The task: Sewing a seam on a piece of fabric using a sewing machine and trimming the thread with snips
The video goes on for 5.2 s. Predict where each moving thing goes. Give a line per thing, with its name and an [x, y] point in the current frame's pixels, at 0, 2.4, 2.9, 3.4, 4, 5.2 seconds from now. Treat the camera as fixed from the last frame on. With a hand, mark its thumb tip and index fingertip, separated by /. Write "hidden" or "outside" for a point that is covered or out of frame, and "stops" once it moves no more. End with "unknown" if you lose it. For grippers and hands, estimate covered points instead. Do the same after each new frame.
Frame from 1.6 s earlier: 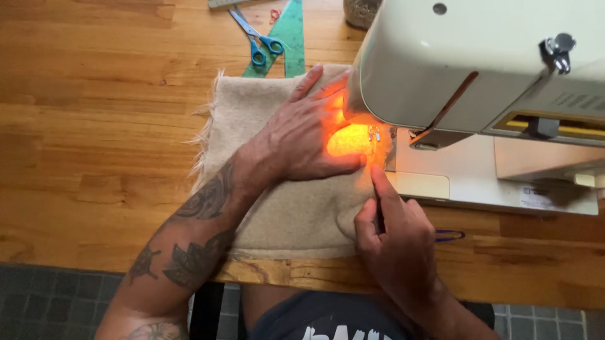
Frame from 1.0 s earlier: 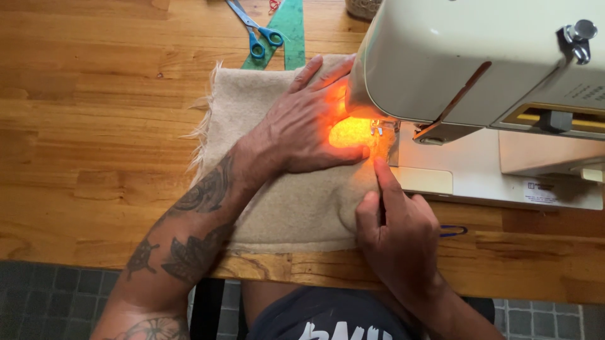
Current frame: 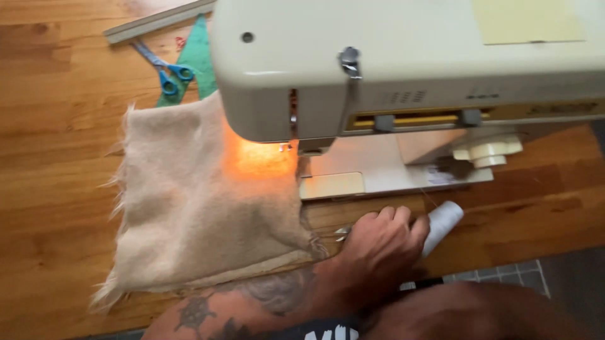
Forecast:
white thread spool: [441, 225] outside outside hidden hidden hidden
left hand: [428, 276]/[414, 234] [510, 136]/[511, 174] [473, 124]/[500, 59] [277, 193]/[265, 185] [281, 239]/[270, 231] [285, 293]/[292, 267]

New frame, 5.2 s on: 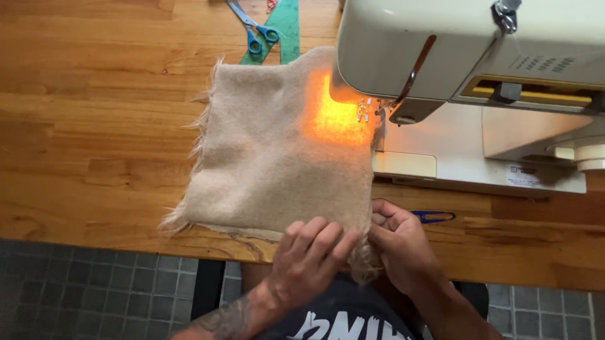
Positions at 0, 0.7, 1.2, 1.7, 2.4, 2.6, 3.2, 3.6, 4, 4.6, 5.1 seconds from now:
beige furry fabric piece: [284, 153] [285, 153] [284, 154] [289, 152] [285, 149] [300, 186] [293, 172] [293, 169] [294, 166] [297, 155] [293, 166]
left hand: [346, 252]/[357, 231] [346, 253]/[347, 251] [342, 260]/[348, 255] [337, 262]/[344, 256] [349, 251]/[334, 224] [339, 130]/[341, 90] [352, 133]/[367, 89] [341, 122]/[367, 95] [337, 119]/[365, 95] [342, 110]/[332, 100] [350, 127]/[372, 92]
right hand: [358, 222]/[361, 213] [367, 239]/[360, 256] [370, 243]/[356, 238] [376, 225]/[375, 219] [364, 210]/[356, 221] [363, 209]/[356, 213] [371, 200]/[385, 184] [338, 183]/[359, 146] [330, 180]/[359, 142] [329, 175]/[366, 137] [335, 177]/[365, 137]

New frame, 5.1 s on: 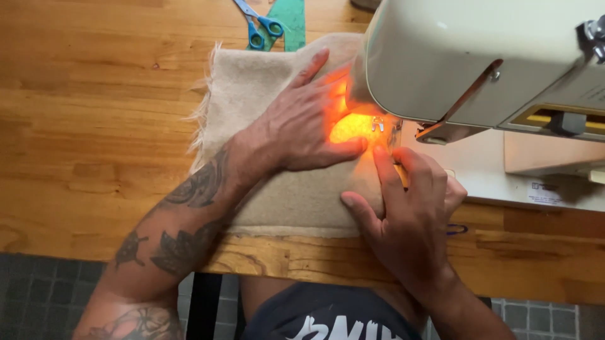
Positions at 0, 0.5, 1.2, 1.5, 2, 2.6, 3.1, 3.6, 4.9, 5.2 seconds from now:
beige furry fabric piece: [298, 184] [299, 176] [266, 101] [265, 94] [268, 95] [268, 92] [267, 88] [266, 87] [264, 74] [267, 71]
left hand: [361, 144]/[385, 105] [360, 135]/[381, 103] [368, 149]/[380, 96] [368, 144]/[383, 86] [371, 159]/[379, 101] [368, 153]/[383, 96] [371, 147]/[386, 81] [370, 155]/[377, 94] [367, 150]/[375, 79] [369, 139]/[379, 73]
right hand: [344, 198]/[376, 154] [343, 199]/[378, 144] [342, 204]/[377, 145] [347, 200]/[377, 149] [378, 184]/[376, 162] [374, 179]/[377, 153] [372, 173]/[377, 159] [371, 172]/[378, 151] [370, 173]/[382, 136] [371, 170]/[378, 145]

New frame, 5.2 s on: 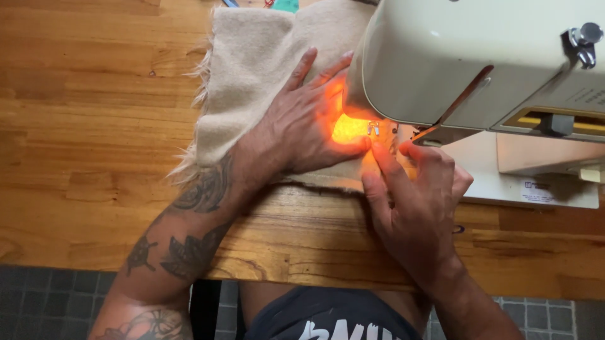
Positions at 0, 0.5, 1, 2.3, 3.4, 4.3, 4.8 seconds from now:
beige furry fabric piece: [265, 76] [265, 74] [266, 76] [289, 91] [269, 74] [269, 58] [267, 55]
left hand: [367, 141]/[375, 77] [368, 152]/[375, 89] [365, 153]/[375, 94] [383, 175]/[369, 178] [354, 141]/[367, 93] [365, 142]/[376, 72] [367, 135]/[375, 61]
right hand: [369, 172]/[375, 147] [369, 178]/[375, 155] [365, 179]/[376, 149] [384, 165]/[387, 161] [352, 195]/[375, 158] [366, 185]/[383, 160] [371, 186]/[385, 166]

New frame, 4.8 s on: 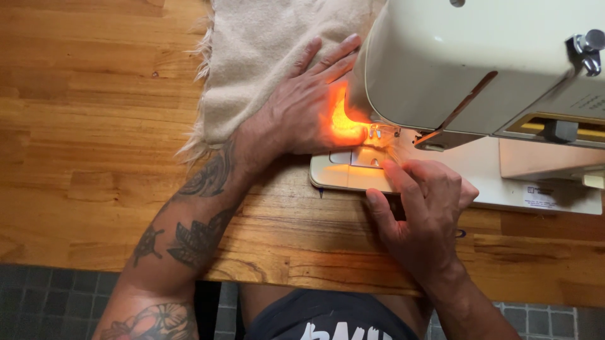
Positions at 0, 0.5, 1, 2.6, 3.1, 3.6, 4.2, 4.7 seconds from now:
beige furry fabric piece: [269, 57] [273, 52] [262, 56] [273, 64] [274, 64] [242, 70] [230, 76] [228, 86]
blue thread snips: [460, 233] [460, 233] [460, 233] [460, 233] [460, 233] [460, 233] [408, 246] [325, 199]
left hand: [369, 138]/[378, 65] [367, 130]/[374, 52] [351, 60]/[371, 32] [372, 140]/[355, 120] [373, 139]/[349, 119] [325, 137]/[322, 119] [291, 160]/[284, 149] [292, 172]/[272, 167]
right hand: [372, 190]/[386, 170] [379, 191]/[390, 182] [382, 192]/[390, 183] unknown

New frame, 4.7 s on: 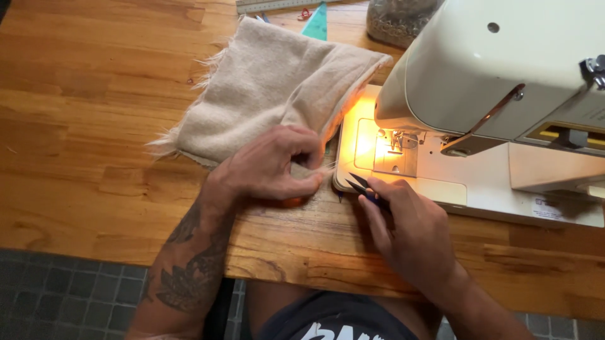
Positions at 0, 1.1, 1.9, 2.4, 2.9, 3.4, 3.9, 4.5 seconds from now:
beige furry fabric piece: [269, 94] [269, 109] [260, 202] [305, 283] [316, 282] [325, 282] [321, 274] [328, 288]
blue thread snips: [369, 192] [320, 189] [414, 284] [464, 315] stops
loose white thread strand: hidden hidden hidden hidden hidden [401, 220] [462, 275] [405, 253]
left hand: [321, 175]/[303, 170] [313, 184]/[358, 168] [293, 327]/[298, 318] [352, 245]/[345, 211] [371, 223]/[371, 198] [372, 231]/[376, 196] [364, 205]/[359, 202] [368, 249]/[364, 225]
right hand: [363, 202]/[370, 182] [340, 195]/[345, 187] [376, 253]/[375, 235] [363, 236]/[357, 248] [379, 238]/[402, 220] [431, 239]/[429, 237] [582, 291]/[593, 290] [413, 249]/[413, 253]

